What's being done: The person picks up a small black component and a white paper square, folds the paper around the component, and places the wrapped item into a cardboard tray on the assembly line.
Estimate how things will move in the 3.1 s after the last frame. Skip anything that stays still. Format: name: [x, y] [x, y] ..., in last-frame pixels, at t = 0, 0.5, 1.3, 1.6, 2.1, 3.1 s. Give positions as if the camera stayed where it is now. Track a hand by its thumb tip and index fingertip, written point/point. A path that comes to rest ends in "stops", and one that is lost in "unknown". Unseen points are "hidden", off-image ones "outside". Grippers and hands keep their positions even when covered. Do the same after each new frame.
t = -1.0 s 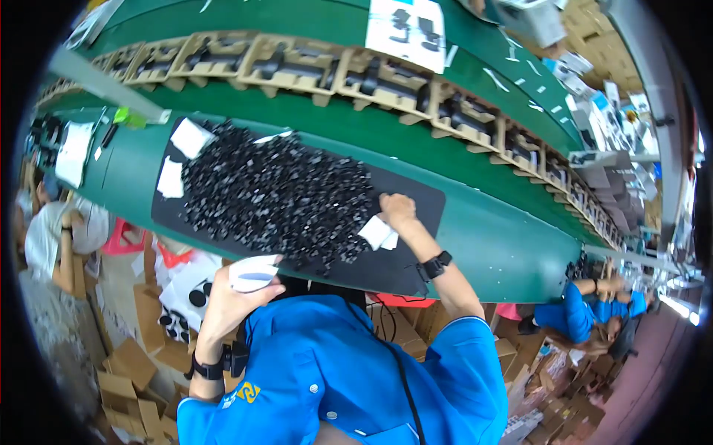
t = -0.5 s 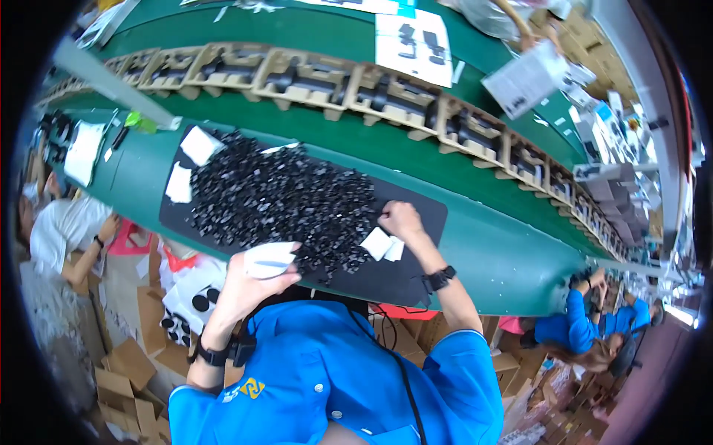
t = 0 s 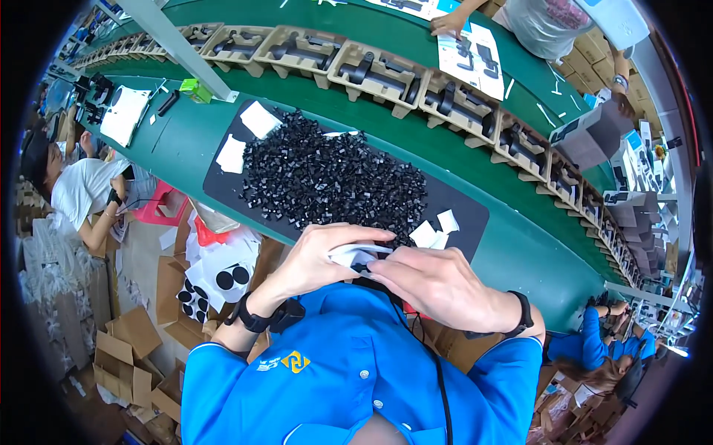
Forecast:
stack of white paper squares: [354, 253] [358, 253] [388, 219] [416, 221] [429, 242] [388, 235]
single white paper square: hidden hidden [416, 249] [443, 256] [451, 260] [417, 270]
left hand: [368, 273]/[384, 234] [367, 280]/[384, 212] [400, 233]/[403, 190] [436, 245]/[436, 215] [451, 264]/[454, 229] [398, 248]/[401, 233]
right hand: [388, 279]/[372, 259] [387, 281]/[381, 265] [436, 253]/[427, 243] [460, 261]/[457, 243] [456, 270]/[462, 261] [422, 272]/[422, 276]

